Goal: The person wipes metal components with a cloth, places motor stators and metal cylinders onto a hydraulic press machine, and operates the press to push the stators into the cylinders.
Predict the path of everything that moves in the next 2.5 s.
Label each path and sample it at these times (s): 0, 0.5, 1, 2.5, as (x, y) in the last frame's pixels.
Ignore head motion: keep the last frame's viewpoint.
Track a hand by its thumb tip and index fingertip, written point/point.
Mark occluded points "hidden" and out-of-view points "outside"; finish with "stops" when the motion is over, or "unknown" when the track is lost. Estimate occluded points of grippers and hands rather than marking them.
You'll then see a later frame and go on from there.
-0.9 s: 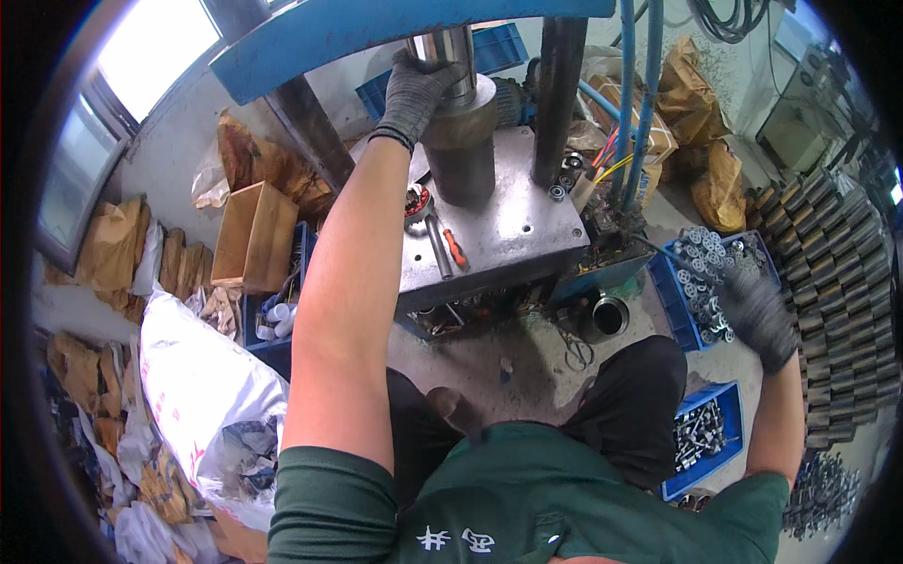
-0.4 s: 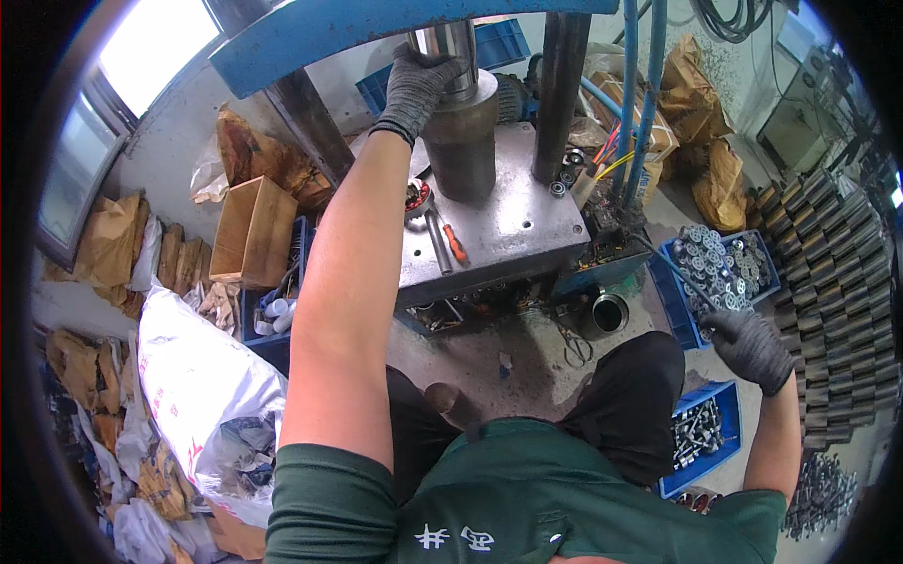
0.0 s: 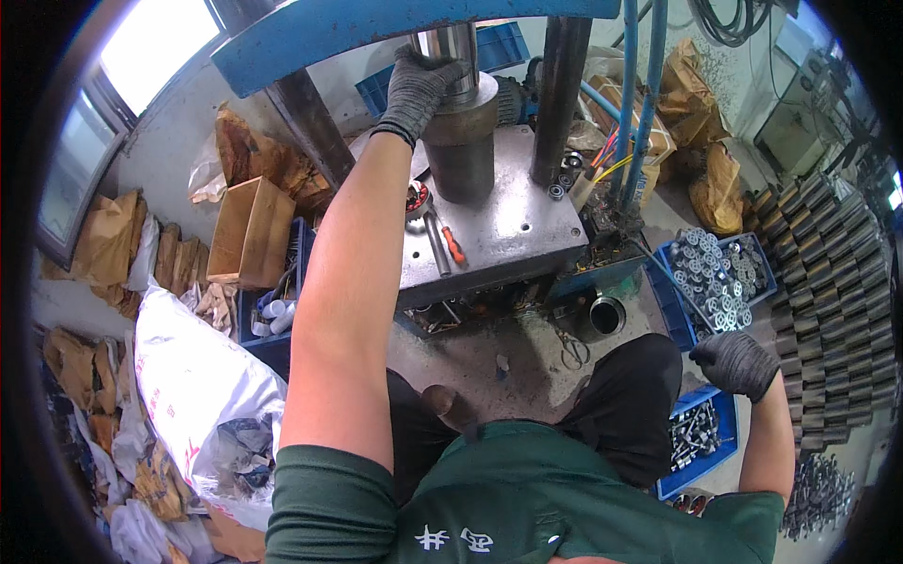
shiny metal cylinder: (447, 59) (448, 60) (446, 60) (399, 225)
black press control lever: (683, 293) (681, 292) (690, 203) (690, 203)
left hand: (468, 67)/(431, 57) (469, 67)/(431, 56) (469, 68)/(431, 49) (404, 231)/(406, 214)
right hand: (707, 356)/(697, 350) (707, 357)/(700, 347) (731, 109)/(737, 100) (412, 267)/(435, 197)

